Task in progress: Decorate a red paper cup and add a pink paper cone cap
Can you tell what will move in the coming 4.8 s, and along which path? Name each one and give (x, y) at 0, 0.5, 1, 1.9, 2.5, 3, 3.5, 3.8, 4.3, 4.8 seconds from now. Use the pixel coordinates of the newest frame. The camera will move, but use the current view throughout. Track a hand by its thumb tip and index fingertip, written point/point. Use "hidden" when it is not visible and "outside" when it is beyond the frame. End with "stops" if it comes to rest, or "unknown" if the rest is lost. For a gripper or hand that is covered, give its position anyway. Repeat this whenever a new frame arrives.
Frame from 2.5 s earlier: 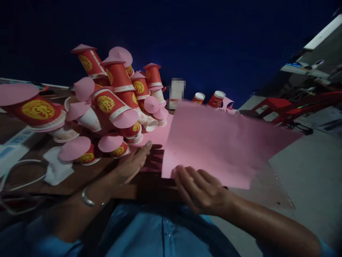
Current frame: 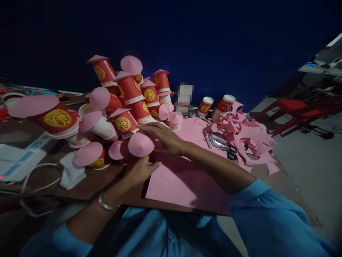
pink paper sheet: (190, 175) (190, 175) (190, 175) (190, 175) (198, 168) (196, 168) (199, 168) stops
red paper cup with pink cone cap: (125, 124) (150, 82) (145, 77) (146, 81) stops
left hand: (161, 162)/(154, 165) (161, 160)/(157, 147) (160, 161)/(158, 149) (164, 162)/(159, 148) (169, 160)/(164, 145) (166, 163)/(163, 149) (166, 162)/(166, 154) (166, 162)/(166, 154) (163, 160)/(164, 153) (162, 161)/(162, 154)
right hand: (149, 147)/(135, 128) (146, 83)/(154, 59) (139, 80)/(151, 58) (202, 162)/(195, 158) (169, 225)/(164, 193) (203, 167)/(197, 166) (214, 140)/(206, 139) (223, 137)/(214, 135) (221, 136)/(212, 133) (208, 158)/(199, 154)

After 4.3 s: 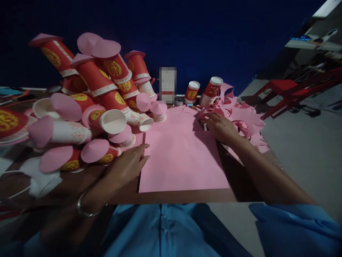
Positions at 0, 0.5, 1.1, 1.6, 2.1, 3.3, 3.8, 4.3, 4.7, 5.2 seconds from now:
pink paper sheet: (182, 158) (183, 160) (184, 160) (182, 158) (182, 158) (182, 158) (182, 158) (182, 158) (182, 158) (200, 146)
metal ring: (205, 127) (205, 127) (205, 127) hidden hidden (200, 123) (169, 160) (155, 174) stops
black-handled scissors: (219, 136) (219, 136) (219, 136) hidden hidden (209, 139) (191, 155) (177, 167) hidden hidden
white and blue glue stick: hidden hidden hidden hidden hidden hidden (171, 165) (162, 176) (179, 152) (210, 120)
left hand: (148, 155)/(149, 147) (147, 156)/(148, 148) (167, 157)/(171, 151) (167, 154)/(171, 150) (168, 155)/(171, 149) (160, 152)/(170, 146) (144, 156)/(151, 151) (142, 166)/(150, 154) (146, 166)/(151, 155) (153, 179)/(155, 158)
right hand: (208, 123)/(199, 121) (195, 147)/(186, 144) (198, 140)/(195, 143) (217, 126)/(216, 124) (218, 130)/(212, 129) (206, 132)/(209, 133) (177, 172)/(167, 171) (166, 184)/(165, 186) (185, 160)/(177, 159) (216, 124)/(207, 122)

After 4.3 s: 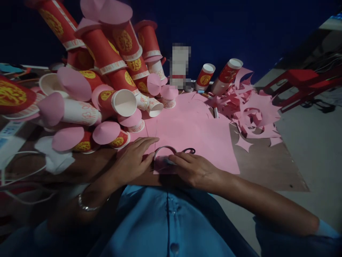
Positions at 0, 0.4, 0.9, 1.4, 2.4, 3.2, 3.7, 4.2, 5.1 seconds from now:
pink paper sheet: (194, 143) (194, 143) (209, 135) (209, 134) (209, 134) (198, 132) (201, 134) (200, 135) (198, 138)
metal ring: (165, 159) (166, 158) (166, 158) (176, 151) (174, 152) (174, 152) (170, 155) stops
white and blue glue stick: (172, 161) (191, 139) (226, 106) (226, 118) (230, 113) (217, 121) (198, 154) (195, 157) (201, 159)
left hand: (152, 150)/(160, 139) (156, 150)/(161, 140) (162, 164)/(165, 144) (172, 154)/(175, 137) (170, 130)/(183, 126) (160, 137)/(171, 132) (166, 160)/(170, 137) (168, 165)/(172, 141) (170, 164)/(176, 138)
right hand: (177, 169)/(174, 171) (197, 147)/(188, 146) (229, 113)/(219, 110) (222, 118)/(219, 117) (231, 114)/(226, 108) (215, 122)/(210, 117) (196, 152)/(187, 138) (193, 155)/(185, 141) (204, 158)/(192, 145)

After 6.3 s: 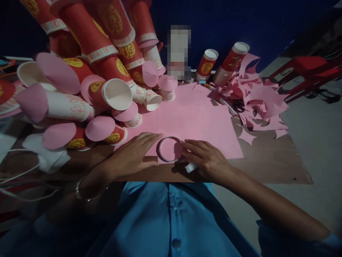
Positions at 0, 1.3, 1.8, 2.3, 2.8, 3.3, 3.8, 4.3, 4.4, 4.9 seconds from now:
white and blue glue stick: (191, 167) (219, 100) (215, 105) stops
white pen with red end: hidden hidden (231, 91) (189, 124) (191, 118) (225, 91) (223, 97) (208, 105) (208, 105) (205, 110)
red pen cap: hidden hidden (222, 82) (173, 128) (173, 126) (190, 108) (192, 104) stops
left hand: (160, 159)/(164, 137) (173, 136)/(178, 130) (168, 128)/(174, 124) (172, 129)/(173, 125) (173, 127)/(172, 126) (186, 107)/(187, 110) (176, 124)/(178, 119) (169, 159)/(163, 139) (171, 160)/(165, 139) (170, 158)/(166, 141)
right hand: (191, 159)/(180, 155) (226, 98)/(224, 100) (236, 96)/(232, 96) (194, 123)/(191, 123) (205, 107)/(201, 110) (239, 86)/(232, 95) (236, 89)/(228, 98) (214, 99)/(213, 103) (214, 99)/(213, 104) (210, 103)/(208, 107)

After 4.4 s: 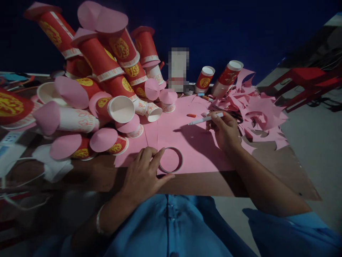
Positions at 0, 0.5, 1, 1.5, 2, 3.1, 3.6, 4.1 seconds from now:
white pen with red end: (205, 119) (202, 123) (200, 124) (181, 128) (163, 133) (186, 137) (194, 174) (189, 188)
right hand: (211, 113)/(210, 117) (207, 117)/(205, 120) (205, 119)/(204, 121) (178, 121)/(182, 124) (159, 127)/(165, 130) (185, 133)/(185, 137) (195, 176)/(192, 177) (188, 190)/(184, 188)

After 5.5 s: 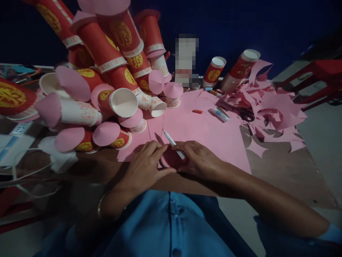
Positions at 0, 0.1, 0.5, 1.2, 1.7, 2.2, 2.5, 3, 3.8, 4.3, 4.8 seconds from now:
white pen with red end: (174, 144) (174, 145) (175, 147) (150, 139) (152, 144) (146, 163) (147, 175) (154, 188) (159, 155) (158, 152) (161, 153)
left hand: (172, 166)/(168, 146) (166, 155)/(165, 138) (163, 143)/(167, 144) (159, 141)/(160, 141) (161, 145)/(162, 145) (151, 160)/(153, 159) (151, 170)/(155, 168) (156, 182)/(161, 179) (168, 156)/(169, 153) (168, 154)/(167, 150) (170, 155)/(172, 151)
right hand: (178, 167)/(170, 148) (177, 167)/(170, 148) (178, 167)/(170, 143) (179, 168)/(172, 138) (179, 168)/(170, 142) (179, 167)/(171, 142) (179, 167)/(171, 142) (180, 167)/(171, 142) (178, 169)/(171, 139) (178, 169)/(170, 137) (179, 171)/(173, 138)

